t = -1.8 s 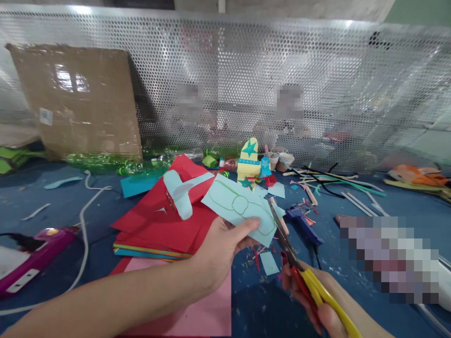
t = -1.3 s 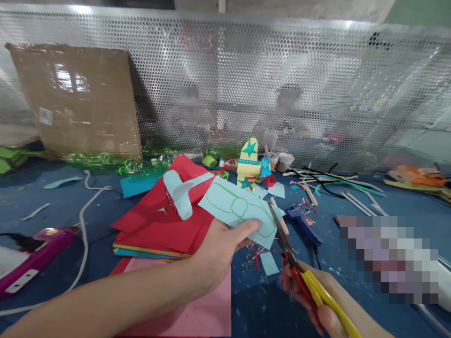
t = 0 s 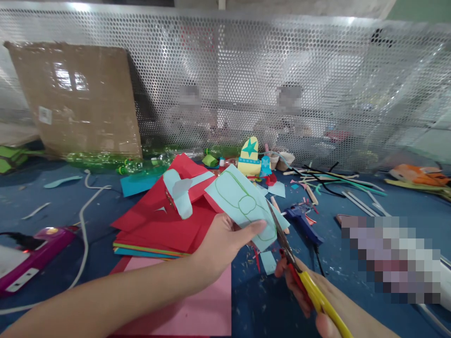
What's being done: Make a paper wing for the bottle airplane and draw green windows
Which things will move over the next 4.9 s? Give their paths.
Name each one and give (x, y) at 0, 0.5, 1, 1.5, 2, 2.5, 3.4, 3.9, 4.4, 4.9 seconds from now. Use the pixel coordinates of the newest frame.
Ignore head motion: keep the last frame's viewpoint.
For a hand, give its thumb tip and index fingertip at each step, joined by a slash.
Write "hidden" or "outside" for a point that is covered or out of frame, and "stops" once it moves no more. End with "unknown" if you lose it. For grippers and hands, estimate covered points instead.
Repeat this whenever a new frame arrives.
light blue paper with green wing outline: (245, 204) (246, 205) (246, 205) (247, 205) (247, 205) (247, 206) (248, 205) (248, 205) (249, 207) (253, 213)
scissors with yellow and red handles: (293, 264) (294, 265) (294, 265) (294, 265) (295, 266) (295, 267) (295, 268) (295, 269) (295, 269) (297, 272)
left hand: (269, 219)/(270, 217) (270, 222)/(271, 219) (270, 222)/(270, 220) (270, 223)/(270, 225) (269, 223)/(270, 222) (269, 224)/(269, 220) (268, 224)/(270, 223) (269, 225)/(269, 225) (273, 227)/(272, 224) (277, 235)/(277, 235)
right hand: (307, 320)/(273, 261) (307, 320)/(273, 259) (310, 320)/(268, 262) (305, 323)/(273, 289) (321, 317)/(271, 279) (319, 313)/(272, 287) (323, 317)/(282, 296) (321, 317)/(282, 296) (291, 268)/(266, 286) (289, 267)/(270, 289)

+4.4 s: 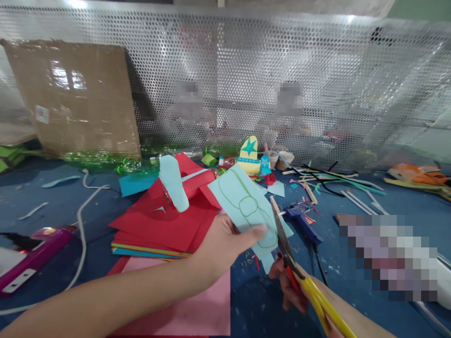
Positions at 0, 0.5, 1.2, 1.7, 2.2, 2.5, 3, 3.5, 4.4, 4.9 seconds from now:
light blue paper with green wing outline: (248, 207) (252, 213) (253, 215) (254, 215) (254, 215) (253, 215) (253, 214) (252, 219) stops
left hand: (272, 227)/(271, 224) (276, 235)/(277, 235) (278, 238)/(279, 239) (278, 237)/(280, 236) (278, 238)/(280, 233) (276, 237)/(278, 231) (275, 230)/(271, 231) (280, 233)/(270, 238) (272, 237)/(269, 236) (270, 237)/(268, 236)
right hand: (291, 268)/(265, 286) (289, 267)/(269, 288) (274, 310)/(260, 283) (281, 309)/(267, 289) (300, 325)/(275, 296) (322, 323)/(281, 294) (316, 326)/(276, 294) (337, 331)/(268, 268) (335, 336)/(275, 293) (340, 335)/(271, 285)

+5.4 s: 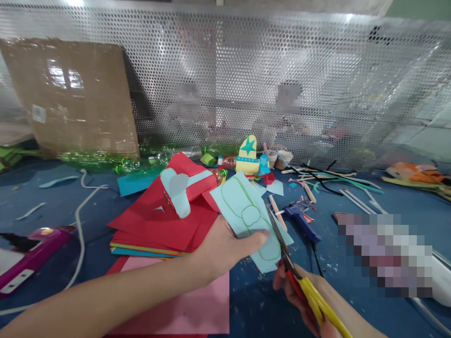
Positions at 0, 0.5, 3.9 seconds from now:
light blue paper with green wing outline: (250, 217) (250, 217) (233, 228)
scissors with yellow and red handles: (292, 269) (292, 268) (279, 275)
left hand: (268, 234)/(268, 234) (267, 227)/(264, 234) (250, 247)/(249, 250)

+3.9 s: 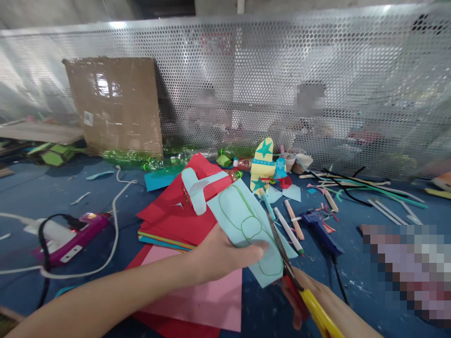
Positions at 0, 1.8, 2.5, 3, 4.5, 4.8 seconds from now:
left hand: (267, 248)/(265, 251) (270, 248)/(271, 240) (267, 246)/(268, 237) (267, 239)/(267, 233) (266, 236)/(267, 231) (266, 236)/(267, 229)

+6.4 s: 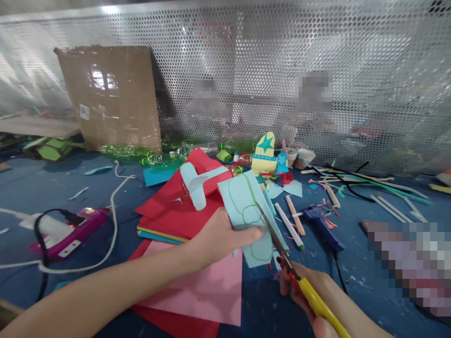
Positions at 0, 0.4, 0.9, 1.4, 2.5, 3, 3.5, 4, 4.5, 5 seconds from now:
light blue paper with green wing outline: (250, 214) (250, 213) (250, 217) (252, 220) (252, 221) (252, 220) (255, 220) (258, 230) (260, 236) (259, 234)
scissors with yellow and red handles: (293, 270) (293, 269) (292, 269) (293, 272) (295, 274) (294, 271) (297, 278) (301, 284) (302, 289) (300, 286)
left hand: (266, 233)/(266, 225) (265, 233)/(263, 226) (266, 233)/(267, 224) (267, 237)/(271, 226) (267, 239)/(272, 227) (267, 238)/(268, 225) (273, 233)/(271, 235) (274, 247)/(280, 239) (276, 254)/(283, 243) (272, 253)/(275, 245)
right hand: (323, 333)/(284, 303) (321, 332)/(283, 303) outside/(276, 296) outside/(277, 296) outside/(286, 300) (327, 337)/(289, 300) unknown

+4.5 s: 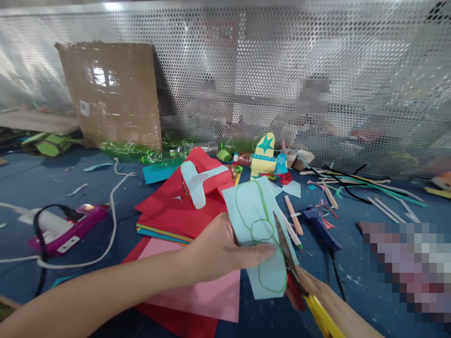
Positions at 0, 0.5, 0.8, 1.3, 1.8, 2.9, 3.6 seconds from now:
left hand: (276, 251)/(282, 240) (271, 251)/(274, 242) (270, 251)/(276, 240) (271, 251)/(280, 241) (267, 249)/(280, 242) (268, 247)/(277, 242) (268, 245)/(279, 240)
right hand: (292, 328)/(267, 267) (291, 280)/(269, 290) (276, 301)/(281, 296) (272, 296)/(279, 298) (270, 281)/(273, 298) (271, 264)/(279, 296) (270, 260)/(281, 298)

